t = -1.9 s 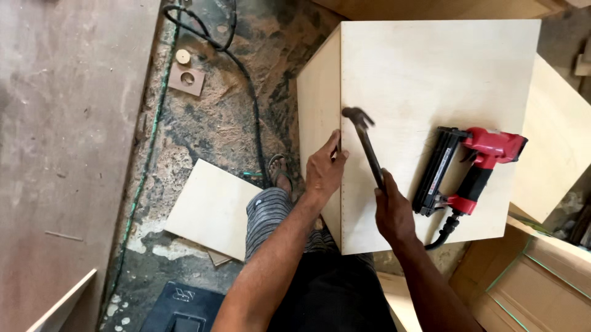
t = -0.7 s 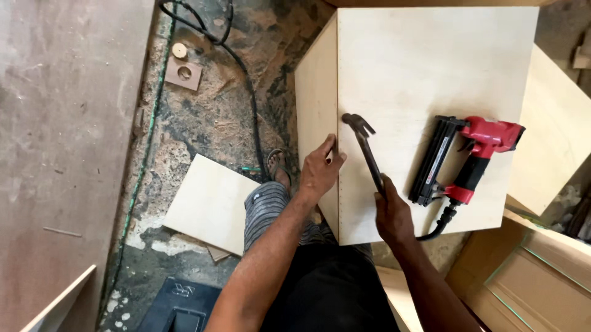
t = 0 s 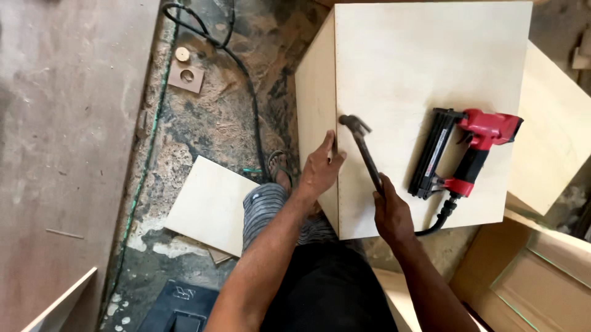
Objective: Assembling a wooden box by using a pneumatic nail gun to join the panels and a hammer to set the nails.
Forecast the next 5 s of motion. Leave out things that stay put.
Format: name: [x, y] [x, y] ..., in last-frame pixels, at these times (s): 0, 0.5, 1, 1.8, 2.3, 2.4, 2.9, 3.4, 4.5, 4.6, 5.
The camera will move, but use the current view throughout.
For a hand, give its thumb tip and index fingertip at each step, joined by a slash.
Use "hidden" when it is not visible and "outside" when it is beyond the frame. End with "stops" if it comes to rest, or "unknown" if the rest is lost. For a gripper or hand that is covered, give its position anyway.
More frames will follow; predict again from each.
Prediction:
claw hammer: [367, 158] [366, 157] [386, 169] [375, 175] [373, 178] [368, 178] [383, 187] [374, 194] [367, 207] [372, 204] [392, 214]
left hand: [342, 152]/[329, 132] [345, 167]/[330, 147] [344, 175]/[330, 155] [346, 190]/[332, 168] [345, 191]/[330, 169] [345, 192]/[330, 169] [346, 196]/[330, 174] [344, 199]/[331, 176] [344, 203]/[329, 180] [344, 205]/[330, 182] [344, 209]/[328, 184]
right hand: [375, 194]/[379, 175] [379, 196]/[382, 175] [380, 209]/[386, 189] [383, 216]/[387, 197] [384, 218]/[390, 200] [380, 217]/[384, 199] [387, 226]/[393, 208] [384, 235]/[388, 216] [383, 243]/[383, 223] [385, 244]/[388, 226] [393, 252]/[396, 232]

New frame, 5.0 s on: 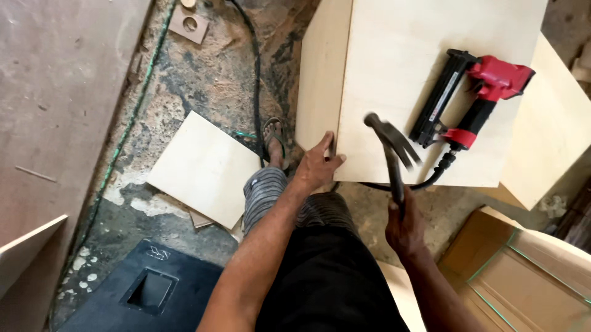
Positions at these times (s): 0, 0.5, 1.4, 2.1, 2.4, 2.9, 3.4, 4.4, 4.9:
claw hammer: [392, 162] [367, 162] [387, 188] [368, 183] [369, 184] [381, 189] [364, 193] [375, 206] [369, 201]
left hand: [342, 154]/[328, 131] [344, 159]/[328, 136] [342, 168]/[327, 140] [342, 172]/[326, 144] [343, 175]/[327, 145] [342, 179]/[328, 149] [340, 179]/[328, 149] [326, 187]/[328, 152] [328, 176]/[328, 150]
right hand: [388, 201]/[394, 181] [379, 198]/[382, 181] [387, 216]/[389, 202] [381, 219]/[386, 203] [383, 222]/[388, 204] [387, 226]/[391, 210] [379, 228]/[383, 211] [386, 242]/[388, 223] [383, 236]/[385, 219]

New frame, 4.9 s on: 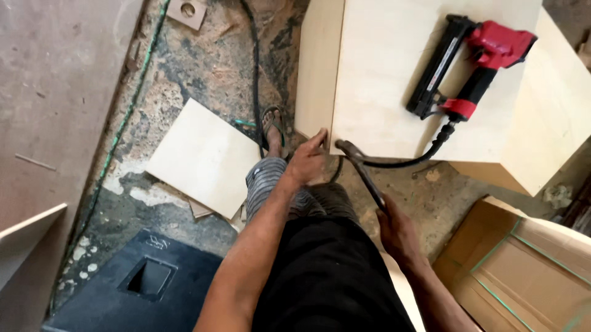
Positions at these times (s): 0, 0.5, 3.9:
claw hammer: [365, 177] [398, 177] outside
plywood box: [418, 57] [418, 57] [383, 22]
left hand: [324, 152]/[323, 127] [337, 95]/[326, 90] [412, 144]/[402, 149]
right hand: [379, 211]/[382, 195] [402, 215]/[405, 201] [517, 42]/[525, 40]

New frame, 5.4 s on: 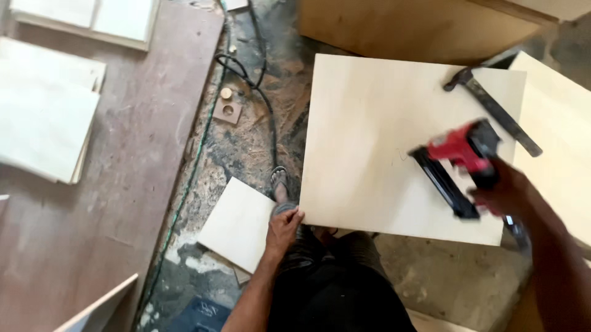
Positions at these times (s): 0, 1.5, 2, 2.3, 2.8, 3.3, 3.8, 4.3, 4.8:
red and black pneumatic nail gun: [466, 166] [321, 201] [328, 206] [326, 202] [327, 205] [325, 205] [326, 207] [326, 214] [325, 223]
plywood box: [409, 148] [404, 167] stops
left hand: [301, 215]/[301, 211] [303, 171]/[305, 167] [300, 177]/[303, 174] [298, 175]/[302, 172] [300, 179]/[303, 174] [301, 183]/[304, 177] [302, 186]/[304, 178] [302, 193]/[304, 183] [301, 197]/[303, 188]
right hand: [473, 198]/[476, 175] [300, 215]/[320, 209] [308, 223]/[329, 214] [301, 214]/[320, 206] [300, 217]/[319, 210] [295, 213]/[310, 207] [297, 215]/[315, 208] [295, 226]/[314, 218] [302, 236]/[321, 228]

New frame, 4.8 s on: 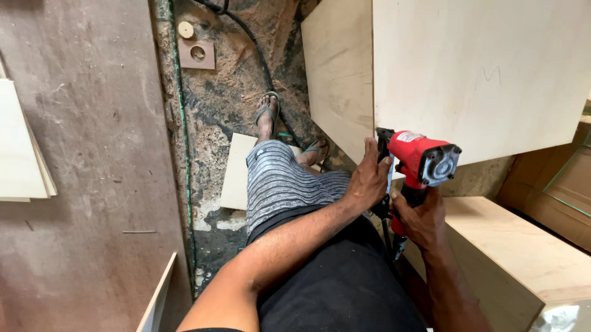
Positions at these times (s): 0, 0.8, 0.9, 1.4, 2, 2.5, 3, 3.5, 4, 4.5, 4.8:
red and black pneumatic nail gun: [415, 170] [412, 178] [412, 177] [410, 184] [409, 191] [410, 197] [409, 205] [408, 210] [412, 216] [406, 217] [405, 216]
left hand: [391, 154]/[374, 136] [391, 164]/[373, 144] [391, 165]/[373, 145] [390, 171]/[373, 151] [390, 179]/[374, 157] [390, 185]/[374, 162] [391, 192]/[374, 169] [390, 199]/[373, 174] stops
right hand: [394, 192]/[413, 177] [394, 198]/[412, 180] [395, 200]/[412, 181] [393, 207]/[411, 189] [394, 214]/[412, 197] [394, 219]/[412, 202] [392, 225]/[410, 209] [393, 231]/[409, 216] [396, 238]/[412, 223] [394, 238]/[407, 226] [391, 235]/[407, 221]

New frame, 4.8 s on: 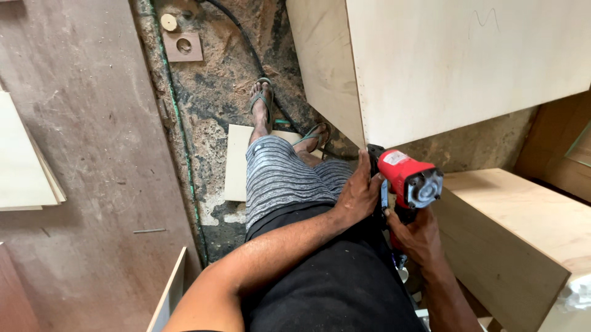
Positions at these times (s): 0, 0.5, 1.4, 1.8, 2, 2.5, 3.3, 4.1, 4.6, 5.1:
red and black pneumatic nail gun: [401, 188] [407, 116] outside outside outside outside outside outside outside outside
left hand: [383, 174]/[364, 150] [376, 101]/[355, 80] outside outside outside outside outside outside outside outside
right hand: [388, 210]/[405, 194] [383, 149]/[413, 124] outside outside outside outside outside [358, 7]/outside [357, 17]/outside outside

